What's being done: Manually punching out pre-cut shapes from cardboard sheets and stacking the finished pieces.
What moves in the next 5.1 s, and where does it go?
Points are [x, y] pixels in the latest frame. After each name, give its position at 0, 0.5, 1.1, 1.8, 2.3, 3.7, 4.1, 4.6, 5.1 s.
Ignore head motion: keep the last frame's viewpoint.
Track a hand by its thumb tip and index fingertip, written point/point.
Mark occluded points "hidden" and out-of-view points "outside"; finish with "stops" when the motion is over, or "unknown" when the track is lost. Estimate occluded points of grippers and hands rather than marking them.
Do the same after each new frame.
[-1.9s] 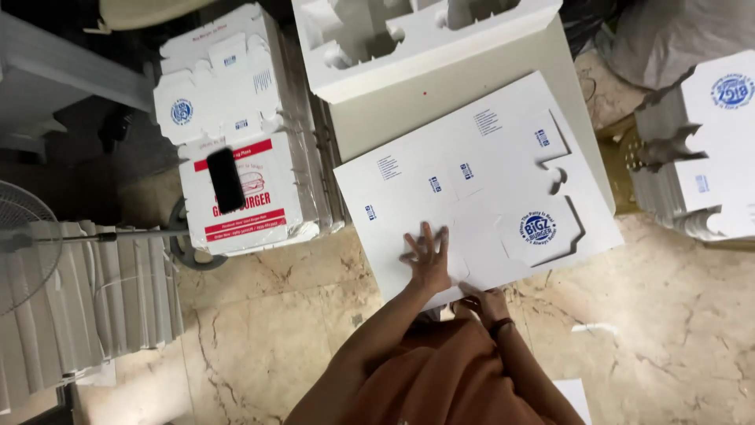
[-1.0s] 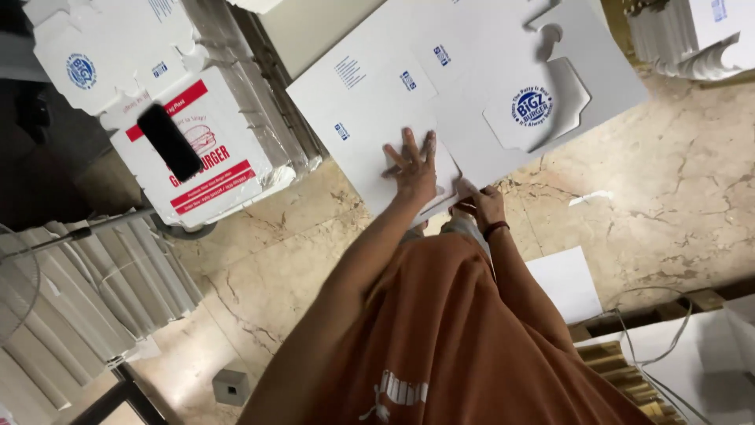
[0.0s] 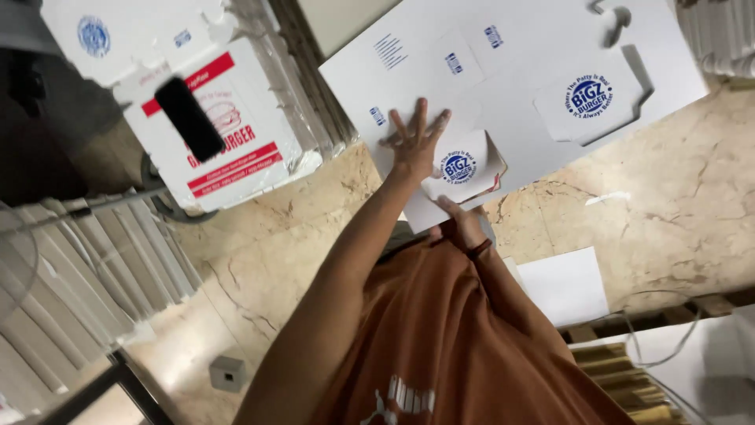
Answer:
bunch of white die-cut Bigz Burger cardboard sheets: [507, 73] [494, 65] [498, 60] [490, 58] [483, 71] [501, 98] [499, 99] [492, 85] [485, 69]
left hand: [435, 171]/[444, 111] [406, 176]/[427, 184] [415, 172]/[427, 167] [427, 194]/[433, 193] [412, 186]/[424, 174] [409, 168]/[414, 167] [419, 163]/[421, 157] [425, 208]/[434, 206] [407, 206]/[415, 200]
right hand: [438, 185]/[438, 186] [464, 244]/[447, 240] [409, 154]/[432, 157] [386, 149]/[418, 158] [387, 146]/[413, 158] [409, 148]/[427, 159] [427, 163]/[432, 159] [550, 94]/[547, 112] [533, 131]/[551, 147]

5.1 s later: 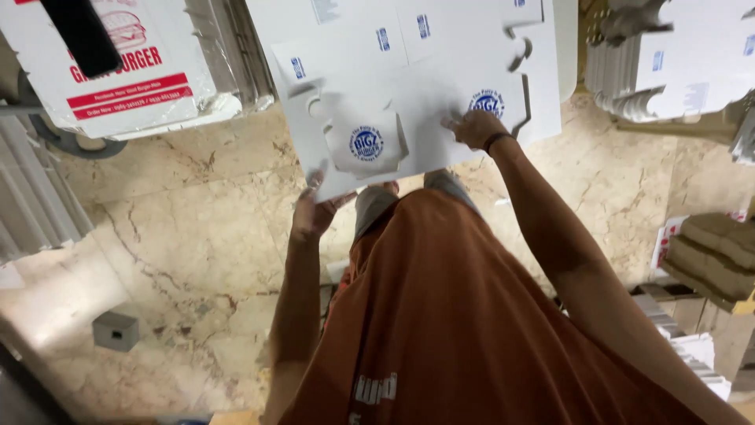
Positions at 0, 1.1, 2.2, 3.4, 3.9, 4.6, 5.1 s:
left hand: [319, 175]/[329, 170] [446, 94]/[455, 34] [374, 129]/[373, 140] [435, 76]/[443, 24] [436, 80]/[452, 15] [431, 63]/outside [381, 92]/[354, 38]
right hand: [444, 129]/[458, 148] [436, 136]/[426, 142] [428, 136]/[436, 143] [417, 114]/[434, 124] [417, 109]/[439, 130] [422, 112]/[444, 128] [423, 119]/[438, 141]

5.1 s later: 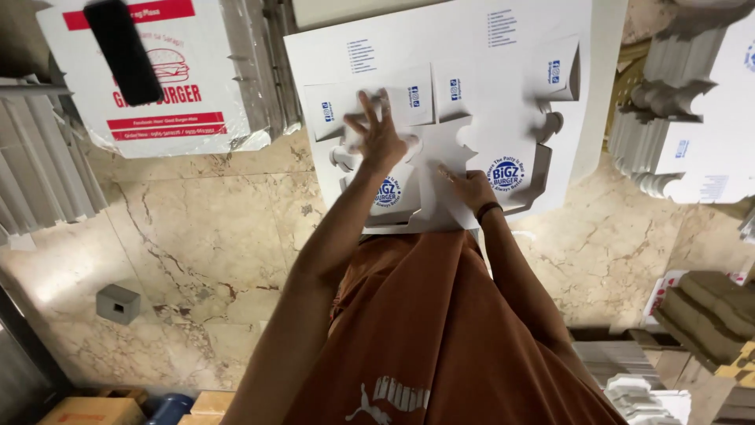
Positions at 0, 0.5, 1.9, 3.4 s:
bunch of white die-cut Bigz Burger cardboard sheets: [436, 112] [438, 111] [444, 90] [517, 182]
left hand: [404, 144]/[384, 89] [408, 146]/[383, 94] [387, 149]/[407, 115] [530, 195]/[546, 179]
right hand: [442, 170]/[454, 191] [436, 173]/[455, 193] [461, 157]/[477, 169] [502, 191]/[487, 178]

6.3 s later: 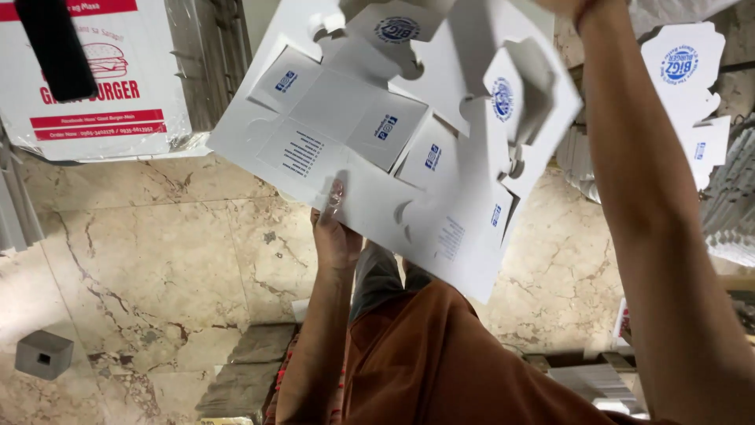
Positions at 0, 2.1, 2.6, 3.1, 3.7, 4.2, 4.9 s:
bunch of white die-cut Bigz Burger cardboard sheets: [413, 124] [430, 96] [446, 154] [424, 87] [421, 92] [402, 97] [402, 97]
white Bigz Burger box blank: hidden [205, 285] [91, 311] [177, 298] [286, 241] [481, 155] [656, 122]
left hand: [342, 185]/[340, 173] [182, 355]/[173, 338] [122, 383]/[107, 340] [123, 396]/[133, 375] [220, 298]/[226, 292] [470, 268]/[478, 263] [435, 234]/[436, 214]
right hand: [495, 115]/[512, 17] [582, 234]/[557, 214] [521, 247]/[504, 244] [488, 189]/[481, 184] [442, 241]/[456, 199] [543, 219]/[555, 199] [698, 181]/[703, 176]

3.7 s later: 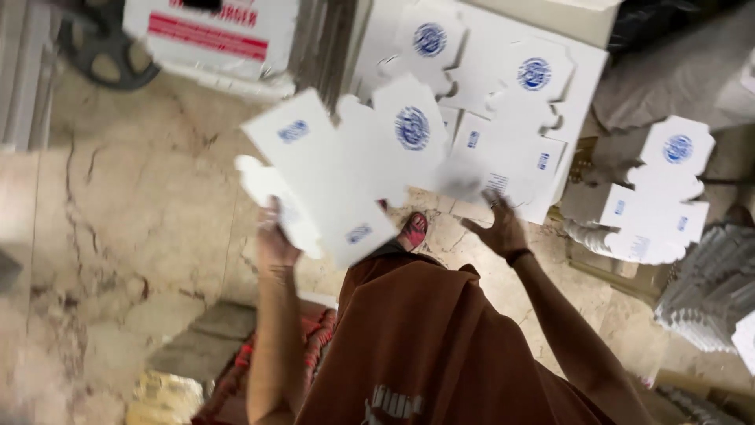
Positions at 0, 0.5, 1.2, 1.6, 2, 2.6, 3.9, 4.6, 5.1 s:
bunch of white die-cut Bigz Burger cardboard sheets: [472, 104] [455, 104] [455, 104] [455, 104] [455, 104] [457, 115] [449, 111] [453, 112] [440, 122]
white Bigz Burger box blank: [342, 171] [514, 164] [649, 195] [643, 202] [664, 186] [675, 184] stops
left hand: [272, 199]/[280, 195] [490, 240]/[496, 239] [458, 217]/[460, 204] [563, 238]/[559, 227] [632, 208]/[598, 184] [397, 155]/[372, 133] [549, 168]/[525, 117] [521, 152]/[535, 122] [498, 177]/[525, 150]
right hand: [462, 225]/[482, 193] [552, 227]/[565, 213] [672, 250]/[676, 248] [695, 213]/[706, 224] [697, 193]/[699, 197] [562, 233]/[564, 227] [543, 188]/[557, 209] [550, 188]/[549, 190] [527, 201]/[548, 200]

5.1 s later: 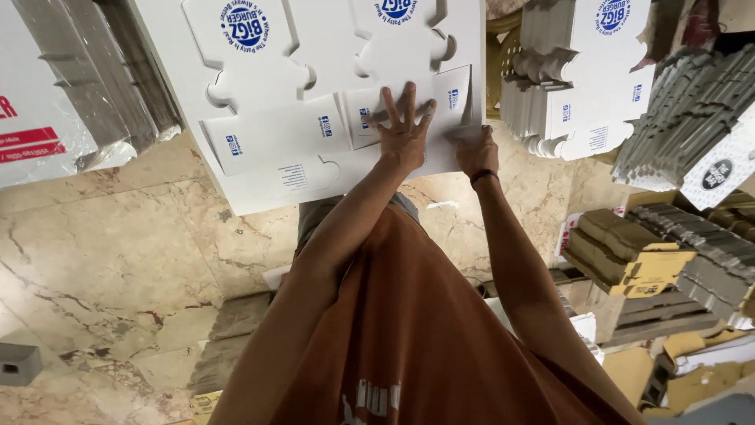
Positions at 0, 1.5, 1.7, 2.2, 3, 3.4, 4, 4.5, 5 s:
bunch of white die-cut Bigz Burger cardboard sheets: [333, 85] [330, 79] [329, 71] [337, 66] [336, 66] [327, 68] [336, 74] stops
left hand: [414, 150]/[433, 105] [418, 141]/[429, 90] [412, 148]/[428, 93] [397, 122]/[422, 107] [411, 126]/[424, 112] [386, 140]/[417, 111] [389, 182]/[415, 155] [395, 175]/[400, 167] [385, 179]/[374, 176]
right hand: [458, 146]/[480, 133] [466, 152]/[461, 160] [452, 158]/[459, 170] [421, 170]/[414, 170] [387, 170]/[389, 152] [389, 156]/[378, 152] [439, 188]/[407, 177] [429, 138]/[425, 139] [434, 142]/[435, 139]

